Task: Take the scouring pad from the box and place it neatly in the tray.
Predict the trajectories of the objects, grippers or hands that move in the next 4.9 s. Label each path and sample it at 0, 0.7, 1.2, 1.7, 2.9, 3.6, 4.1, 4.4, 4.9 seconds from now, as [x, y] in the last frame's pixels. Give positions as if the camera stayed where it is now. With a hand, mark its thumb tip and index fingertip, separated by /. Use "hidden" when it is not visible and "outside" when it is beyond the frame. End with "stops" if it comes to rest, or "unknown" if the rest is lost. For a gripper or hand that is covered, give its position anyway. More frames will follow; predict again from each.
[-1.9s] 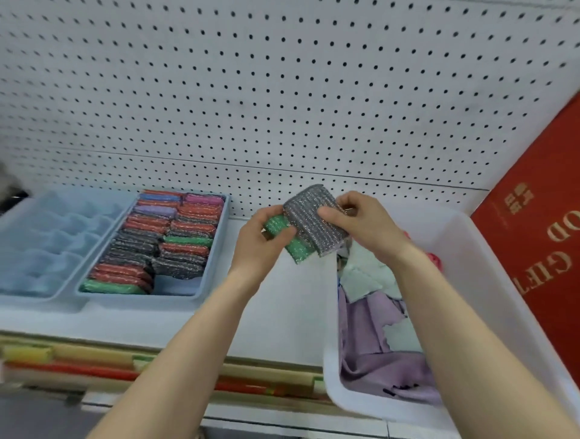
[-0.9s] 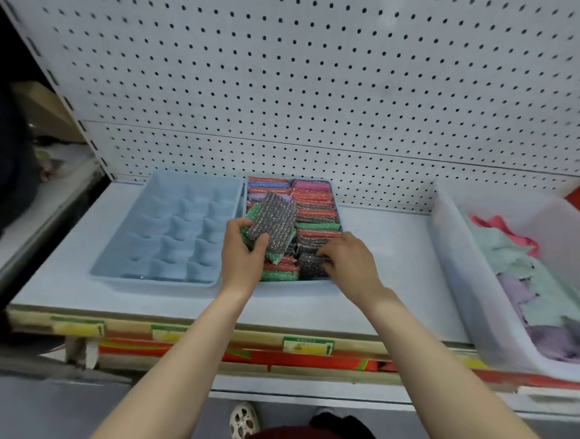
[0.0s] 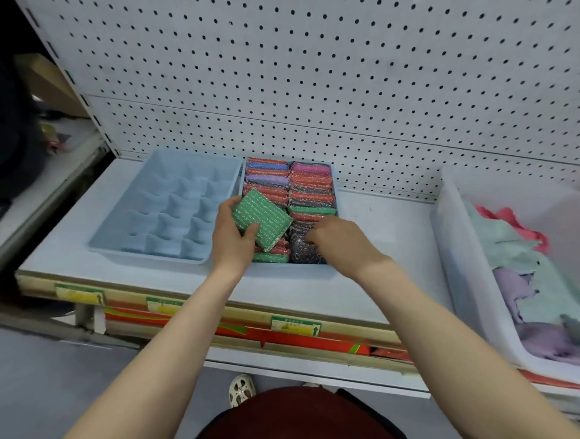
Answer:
green scouring pad: [262, 218] [306, 239] [305, 255] [311, 258] [339, 219] [262, 214] [263, 227] [270, 238] [248, 273]
blue tray of scouring pads: [289, 214] [289, 214] [289, 214] [289, 214] [301, 171] [227, 165] [231, 176] [242, 194] [235, 223]
blue tray with compartments: [173, 208] [173, 208] [173, 208] [173, 208] [173, 208] [212, 239] [296, 232] [340, 229] [341, 228]
left hand: [255, 221]/[239, 198] [275, 245]/[271, 214] [269, 247]/[271, 233] [270, 247]/[273, 235] [221, 172]/[237, 182] [162, 163]/[165, 140] [172, 172]/[177, 145] [191, 185]/[200, 161] [183, 214]/[196, 195]
right hand: [333, 243]/[320, 247] [319, 238]/[318, 226] [307, 253]/[303, 242] [300, 235]/[304, 240] [355, 174]/[357, 182] [290, 245]/[297, 215] [347, 228]/[350, 212] [391, 233]/[388, 218] [395, 232]/[393, 216]

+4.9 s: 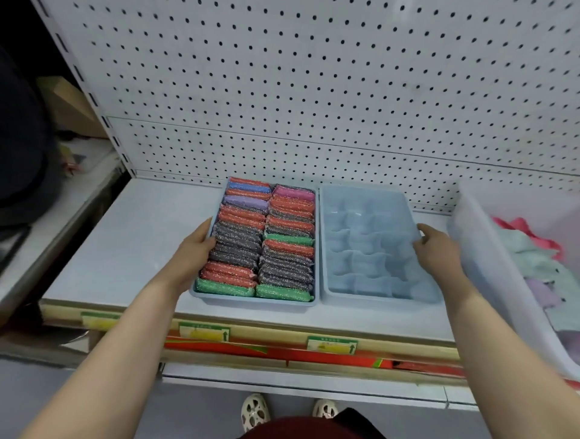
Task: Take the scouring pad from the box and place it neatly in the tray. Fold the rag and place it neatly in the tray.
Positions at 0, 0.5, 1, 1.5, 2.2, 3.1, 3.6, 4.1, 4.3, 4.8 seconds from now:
green scouring pad: [284, 293] [282, 272] stops
blue tray of scouring pads: [264, 242] [260, 227] stops
blue tray with compartments: [373, 244] [370, 242] [366, 239] [385, 242] [393, 245] stops
pale mint-green rag: [527, 253] [527, 253] [527, 253] [527, 253] [535, 252] [494, 141] [464, 175] [453, 201] [453, 199] [464, 191]
left hand: [216, 235]/[227, 215] [300, 267]/[293, 231] [317, 255]/[312, 223] [355, 260]/[345, 226] [489, 228]/[476, 208] [461, 60]/[463, 67] [379, 117]/[389, 118] [458, 161]/[466, 151] [435, 168]/[453, 146] [443, 159]/[440, 157]
right hand: [421, 246]/[416, 230] [422, 246]/[418, 224] [421, 244]/[420, 219] [444, 249]/[438, 235] [525, 250]/[543, 251] outside/[568, 116] [533, 161]/[512, 166] [472, 160]/[485, 148] [471, 164]/[469, 145] [496, 143]/[499, 150]

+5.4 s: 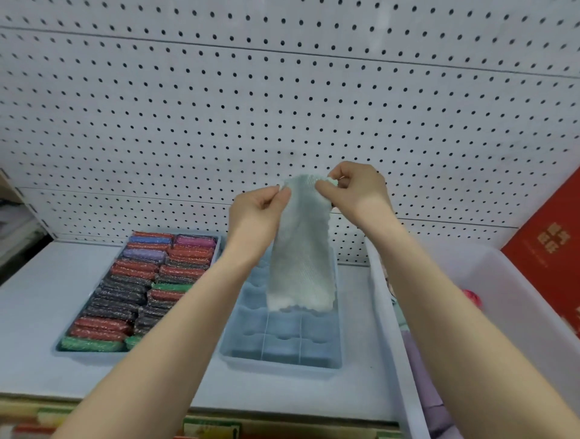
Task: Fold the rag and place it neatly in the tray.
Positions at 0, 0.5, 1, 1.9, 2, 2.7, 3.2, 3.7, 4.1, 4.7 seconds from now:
pale mint-green rag: [302, 244] [299, 237] [299, 246] [298, 238] [297, 239] [277, 257] [270, 277] [263, 279] [267, 289] [266, 266]
left hand: [289, 187]/[277, 217] [288, 193]/[299, 184] [285, 216]/[292, 224] [266, 212]/[276, 194] [281, 229]/[285, 227] [265, 255]/[266, 247] [248, 251]/[262, 260] [241, 275]/[245, 266] [249, 286]/[253, 271] [235, 313]/[231, 282]
right hand: [321, 184]/[327, 189] [331, 172]/[318, 182] [304, 230]/[300, 229] [303, 224]/[297, 220] [302, 223]/[295, 218] [281, 245]/[275, 252] [288, 257]/[265, 259] [265, 279]/[258, 269] [261, 282]/[258, 282] [262, 269]/[259, 256]

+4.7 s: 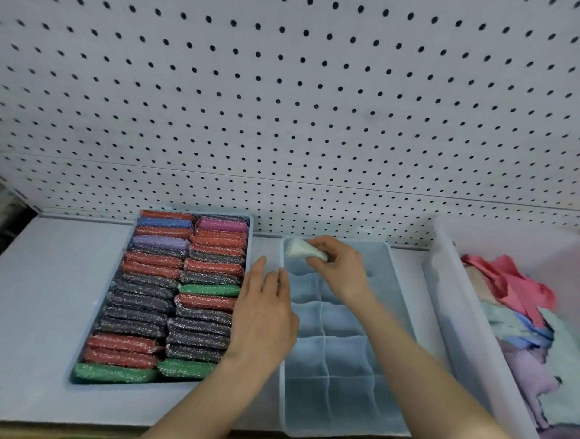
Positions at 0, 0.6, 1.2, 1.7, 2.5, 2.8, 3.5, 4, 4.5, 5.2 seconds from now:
pale mint-green rag: [304, 251] [294, 268] [296, 274] [298, 272] stops
pink rag: [512, 283] [512, 283] [512, 283] [496, 274] [431, 233] [375, 227] [377, 215] [344, 243] [379, 255] [356, 260]
left hand: [283, 319]/[274, 279] [289, 296]/[275, 263] [289, 307]/[276, 272] [336, 297]/[332, 265] [489, 198]/[483, 217] [431, 196]/[421, 186] [311, 141]/[314, 144] [375, 153]/[357, 135] [379, 190]/[370, 213] [358, 184]/[372, 197]
right hand: [309, 262]/[306, 246] [301, 279]/[304, 276] [300, 276]/[303, 275] [501, 280]/[512, 275] [514, 224]/[510, 192] [451, 178]/[455, 181] [468, 154]/[473, 162] [410, 197]/[394, 223] [466, 198]/[428, 206] [430, 193]/[440, 199]

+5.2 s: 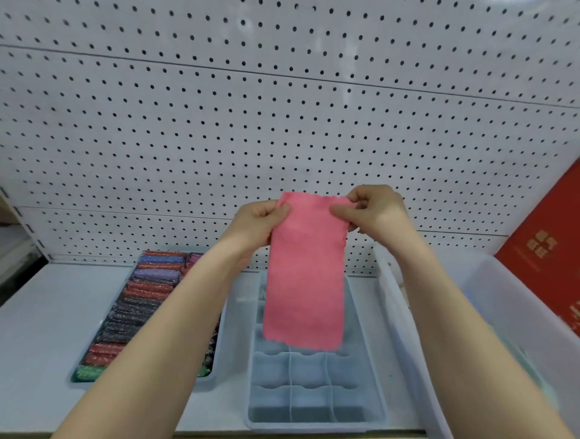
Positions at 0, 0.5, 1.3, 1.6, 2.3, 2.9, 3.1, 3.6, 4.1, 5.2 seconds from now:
pink rag: [306, 270] [307, 237] [304, 279] [308, 251] [296, 242] [274, 244] [275, 244] [281, 243] [283, 276] [296, 290]
left hand: [289, 205]/[300, 214] [306, 205]/[319, 197] [299, 259]/[300, 243] [294, 246]/[303, 232] [273, 213]/[284, 209] [269, 243]/[273, 240] [277, 249]/[277, 232] [288, 250]/[281, 230] [272, 266]/[274, 263] [268, 303]/[278, 295]
right hand: [334, 209]/[342, 213] [314, 188]/[309, 203] [311, 248]/[306, 254] [317, 242]/[309, 233] [306, 231]/[301, 224] [294, 267]/[291, 240] [293, 250]/[294, 252] [296, 249]/[304, 252] [296, 281]/[288, 276] [305, 291]/[299, 287]

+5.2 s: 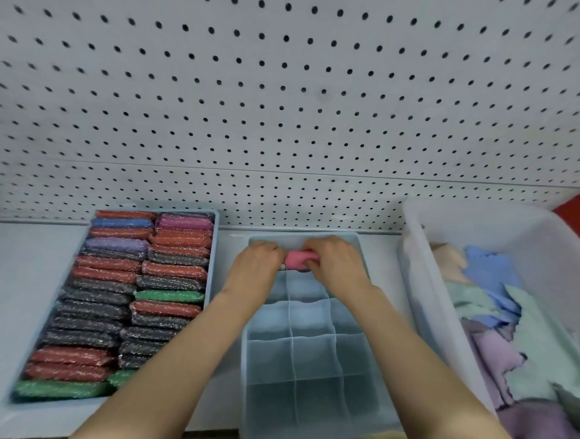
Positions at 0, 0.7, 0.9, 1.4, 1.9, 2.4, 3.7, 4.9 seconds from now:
pink rag: [300, 260] [308, 268] [328, 274] [328, 274] [328, 274] [328, 274] [328, 274] hidden
beige rag: [449, 262] [449, 262] [449, 262] [453, 247] outside [551, 228] [482, 257] [373, 281]
left hand: [265, 274]/[278, 263] [271, 279]/[281, 271] [333, 260]/[341, 247] [443, 249]/[447, 234] [557, 205]/[551, 206] [515, 166]/[529, 189] [389, 195]/[382, 217] [393, 200]/[389, 182]
right hand: [312, 260]/[304, 254] [325, 259]/[319, 245] [448, 240]/[439, 237] [458, 244]/[455, 249] outside outside outside/[575, 175] [442, 203]/[437, 216]

